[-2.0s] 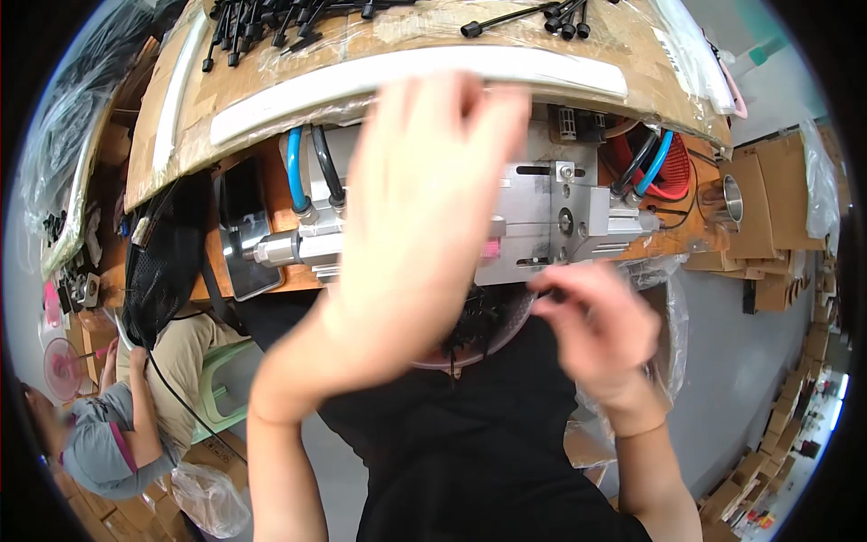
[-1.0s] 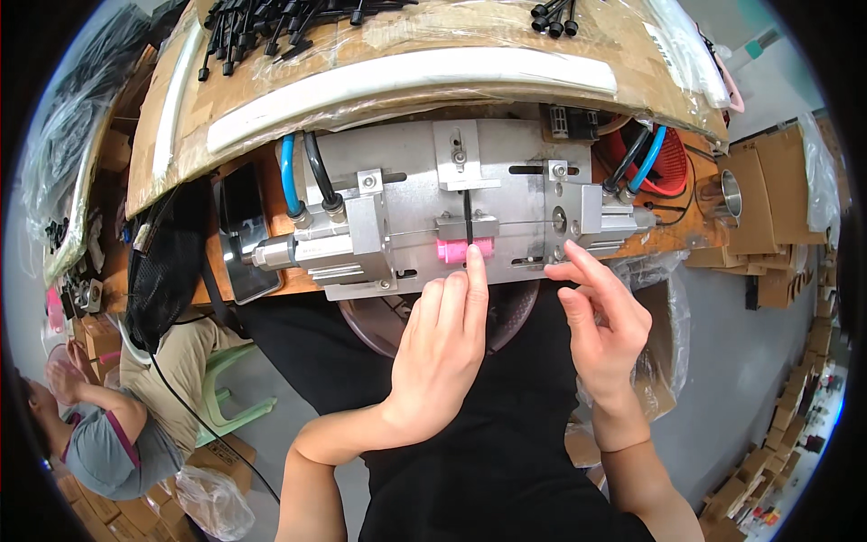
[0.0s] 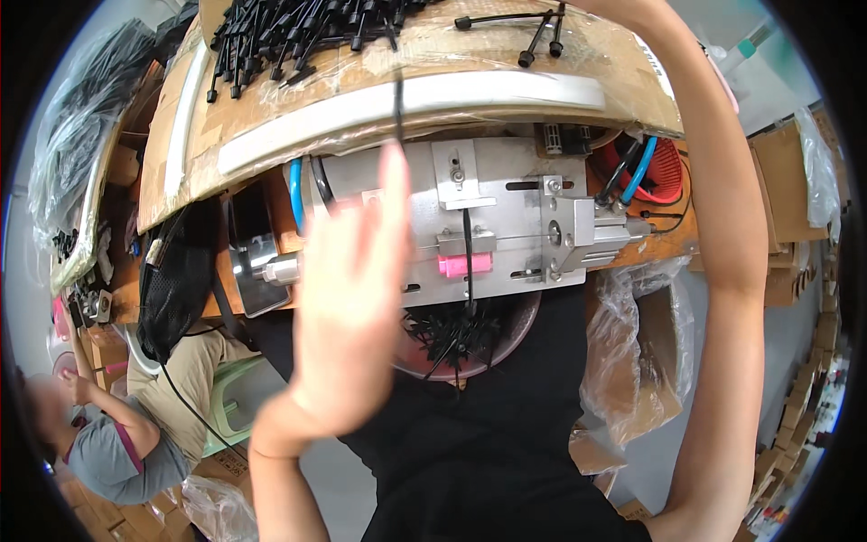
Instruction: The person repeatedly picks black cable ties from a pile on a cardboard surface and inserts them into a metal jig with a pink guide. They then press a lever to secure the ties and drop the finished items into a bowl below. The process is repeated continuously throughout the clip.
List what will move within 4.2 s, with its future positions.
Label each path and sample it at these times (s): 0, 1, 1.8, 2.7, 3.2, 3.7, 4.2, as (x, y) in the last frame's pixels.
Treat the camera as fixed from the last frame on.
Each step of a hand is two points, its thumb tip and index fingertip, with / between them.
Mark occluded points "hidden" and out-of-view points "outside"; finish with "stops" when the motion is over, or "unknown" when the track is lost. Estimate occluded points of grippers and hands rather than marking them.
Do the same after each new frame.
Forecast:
black cable tie: (507, 18) (502, 17) (463, 250) (448, 243) (464, 248) hidden hidden
black cable tie: (538, 37) (538, 37) hidden (575, 238) (544, 255) (467, 259) hidden
left hand: (386, 250)/(400, 147) (454, 35)/(468, 27) (449, 326)/(463, 262) (452, 318)/(455, 252) (455, 325)/(467, 258) (419, 343)/(410, 272) (543, 63)/(516, 41)
right hand: outside (460, 318)/(462, 264) (528, 15)/(519, 7) (588, 326)/(586, 289) (526, 321)/(533, 282) (470, 316)/(467, 264) outside

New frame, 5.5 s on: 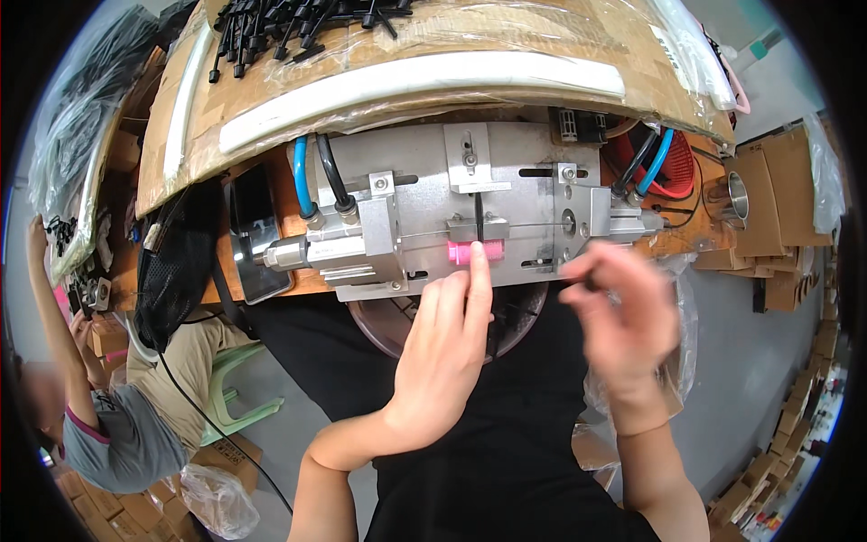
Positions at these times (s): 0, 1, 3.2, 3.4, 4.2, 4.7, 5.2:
black cable tie: (587, 264) (487, 249) hidden hidden hidden hidden hidden
black cable tie: hidden hidden (491, 228) (483, 209) hidden hidden hidden
black cable tie: hidden hidden (764, 117) (559, 263) hidden hidden hidden
black cable tie: hidden hidden hidden hidden (337, 32) (307, 79) (486, 232)
left hand: (469, 317)/(479, 247) (421, 324)/(420, 235) (496, 303)/(491, 241) (480, 280)/(481, 202) (325, 48)/(355, 16) (312, 144)/(309, 43) (471, 303)/(488, 242)
right hand: (565, 287)/(587, 245) (489, 309)/(483, 251) (761, 199)/(753, 161) (541, 311)/(559, 255) (565, 5)/outside outside (788, 87)/(757, 45)

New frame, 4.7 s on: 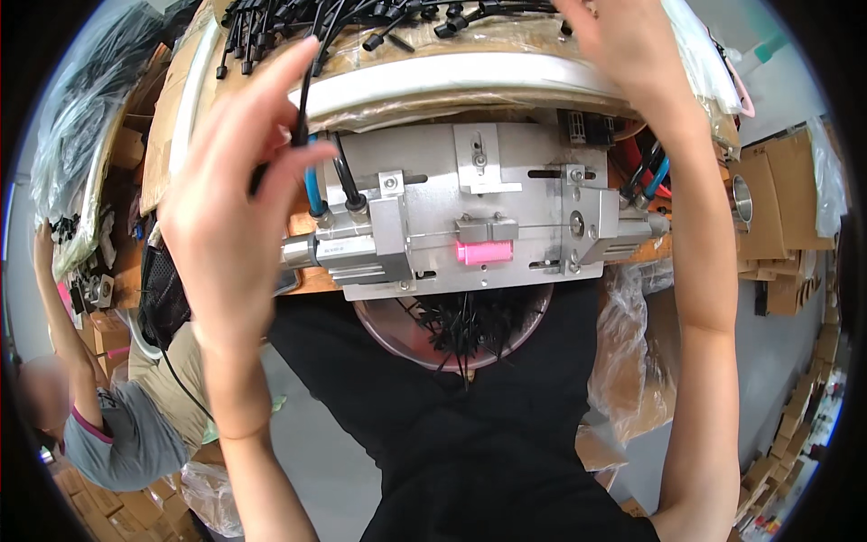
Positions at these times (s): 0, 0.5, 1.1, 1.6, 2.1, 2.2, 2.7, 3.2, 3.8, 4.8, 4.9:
black cable tie: (306, 84) (487, 235) hidden hidden hidden hidden hidden hidden hidden hidden hidden
black cable tie: hidden (749, 25) (485, 254) (494, 248) hidden hidden hidden hidden hidden hidden hidden
black cable tie: hidden hidden hidden (387, 84) (491, 233) (485, 232) hidden hidden hidden hidden hidden
black cable tie: hidden hidden hidden hidden hidden (722, 18) (487, 255) hidden hidden hidden hidden
black cable tie: hidden hidden hidden hidden hidden hidden hidden (473, 236) (485, 204) (488, 232) (489, 232)
black cable tie: hidden hidden hidden hidden hidden hidden hidden hidden hidden (739, 42) (737, 111)
left hand: (312, 149)/(308, 47) (473, 305)/(489, 245) (422, 12)/outside (396, 222)/(391, 121) (497, 301)/(495, 241) (493, 304)/(492, 242) (461, 22)/(477, 2) (479, 311)/(477, 255) (490, 254)/(502, 188) (481, 305)/(494, 240) (476, 311)/(489, 242)
right hand: outside (789, 89)/(759, 47) (485, 310)/(487, 257) (572, 79)/(550, 25) outside outside (493, 315)/(487, 271) (640, 29)/(635, 7) (643, 30)/(634, 9) (759, 108)/(742, 74) (696, 196)/(704, 153)

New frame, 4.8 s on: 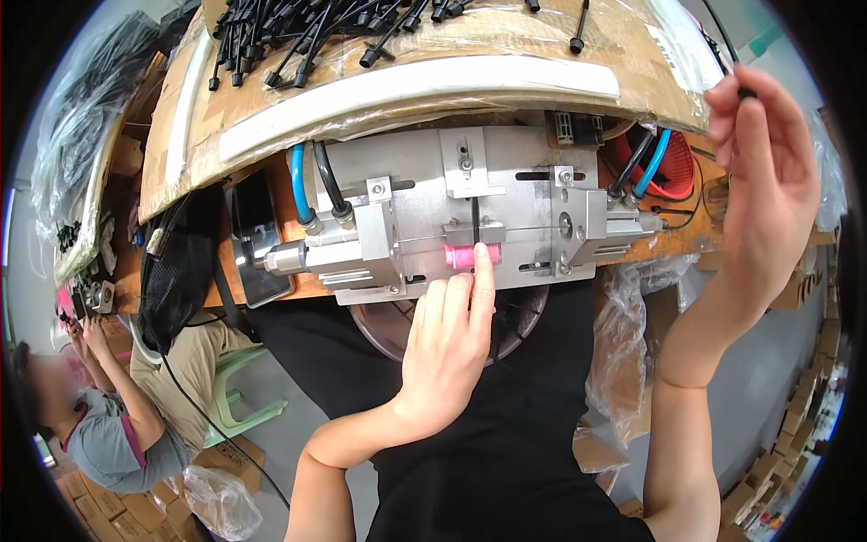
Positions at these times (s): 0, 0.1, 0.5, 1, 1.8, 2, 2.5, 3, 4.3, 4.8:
black cable tie: (722, 34) (721, 104) (488, 261) hidden hidden hidden hidden hidden hidden hidden
black cable tie: (584, 19) (584, 19) (584, 19) (584, 19) (488, 263) (475, 253) (473, 257) (473, 257) hidden hidden
black cable tie: hidden hidden hidden hidden hidden hidden (475, 28) (444, 219) (362, 262) (461, 229)
black cable tie: hidden hidden hidden hidden hidden hidden hidden hidden (477, 253) (499, 147)
left hand: (471, 308)/(482, 244) (466, 314)/(477, 247) (479, 2)/outside (439, 315)/(457, 241) (441, 20)/outside (432, 4)/(442, 5) (440, 73)/(447, 52) (442, 302)/(448, 223) (387, 293)/(351, 223) (459, 247)/(459, 161)
right hand: (746, 100)/(727, 66) (680, 195)/(687, 149) (484, 317)/(487, 267) (620, 102)/(588, 54) (484, 323)/(486, 277) (472, 309)/(473, 259) outside (636, 23)/(620, 12) (501, 292)/(490, 241) (488, 188)/(480, 168)

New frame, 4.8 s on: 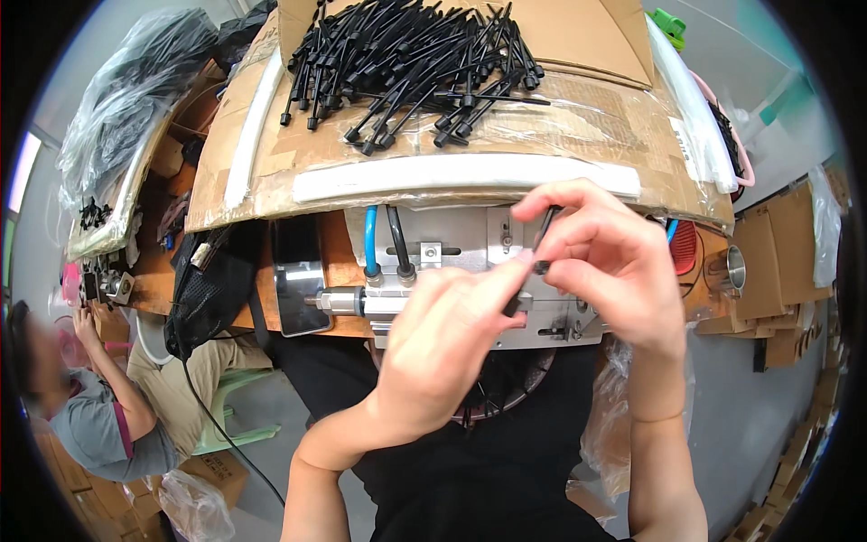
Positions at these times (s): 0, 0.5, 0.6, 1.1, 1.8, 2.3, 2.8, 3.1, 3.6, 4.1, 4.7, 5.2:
black cable tie: (546, 230) (557, 161) (518, 155) (527, 164) (545, 119) stops
black cable tie: hidden hidden hidden hidden (470, 68) (425, 213) (509, 302) (507, 305) hidden hidden hidden hidden
black cable tie: hidden hidden hidden hidden hidden hidden (730, 107) (598, 307) (509, 315) hidden hidden hidden
black cable tie: hidden hidden hidden hidden hidden hidden hidden hidden hidden hidden (410, 132) (510, 303)
left hand: (506, 311)/(530, 251) (436, 131)/(436, 108) (418, 115)/(421, 91) (364, 138)/(365, 110) (452, 118)/(462, 91) (422, 308)/(432, 218) (485, 366)/(507, 312) (484, 372)/(505, 316) (449, 369)/(472, 306) (482, 93)/(494, 82) (373, 187)/(387, 168) (488, 365)/(511, 311)
right hand: (541, 270)/(538, 253) (537, 128)/(538, 124) (490, 122)/(495, 115) (466, 113)/(463, 102) (675, 66)/(669, 55) (511, 31)/(505, 27) (766, 163)/(734, 122) (571, 333)/(595, 291) (496, 365)/(507, 313) (647, 182)/(648, 155) (506, 74)/(502, 66) (790, 206)/(761, 150)

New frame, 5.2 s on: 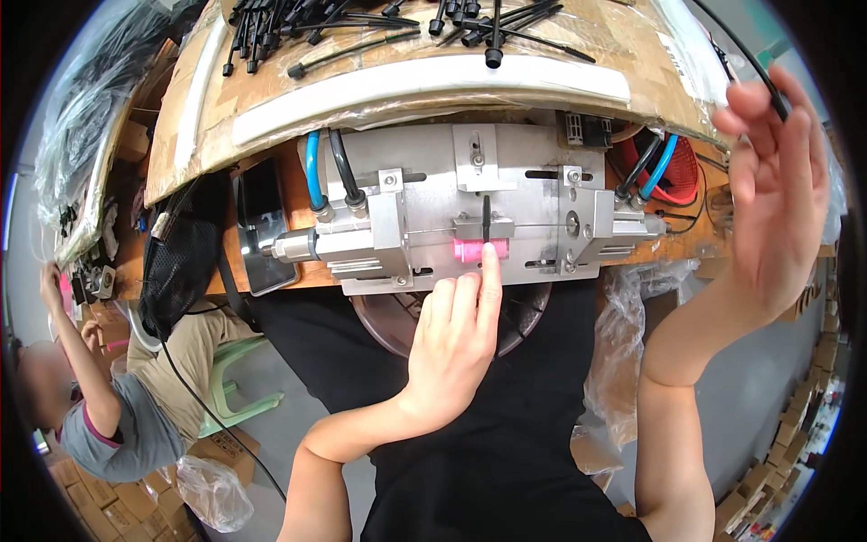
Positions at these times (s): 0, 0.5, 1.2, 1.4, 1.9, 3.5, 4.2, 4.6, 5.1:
black cable tie: (741, 47) (517, 254) hidden hidden hidden hidden hidden hidden hidden
black cable tie: (355, 50) (374, 46) (482, 245) (484, 236) (483, 247) hidden hidden hidden hidden
black cable tie: hidden hidden (478, 37) (504, 96) (546, 240) hidden hidden hidden hidden
black cable tie: hidden hidden hidden hidden hidden (511, 23) (420, 74) (485, 233) (495, 259)
black cable tie: hidden hidden hidden hidden hidden hidden (481, 39) (581, 87) (716, 208)
left hand: (470, 308)/(487, 244) (329, 91)/(338, 69) (462, 323)/(482, 261) (465, 311)/(484, 246) (416, 29)/(424, 4) (467, 25)/(460, 19) (383, 192)/(416, 104) (468, 309)/(488, 242) (477, 24)/(486, 2)
right hand: (803, 120)/(761, 56) (505, 313)/(515, 261) (501, 33)/(479, 23) outside (513, 320)/(527, 290) (486, 313)/(486, 268) (518, 30)/(513, 18) outside (715, 237)/(717, 187)

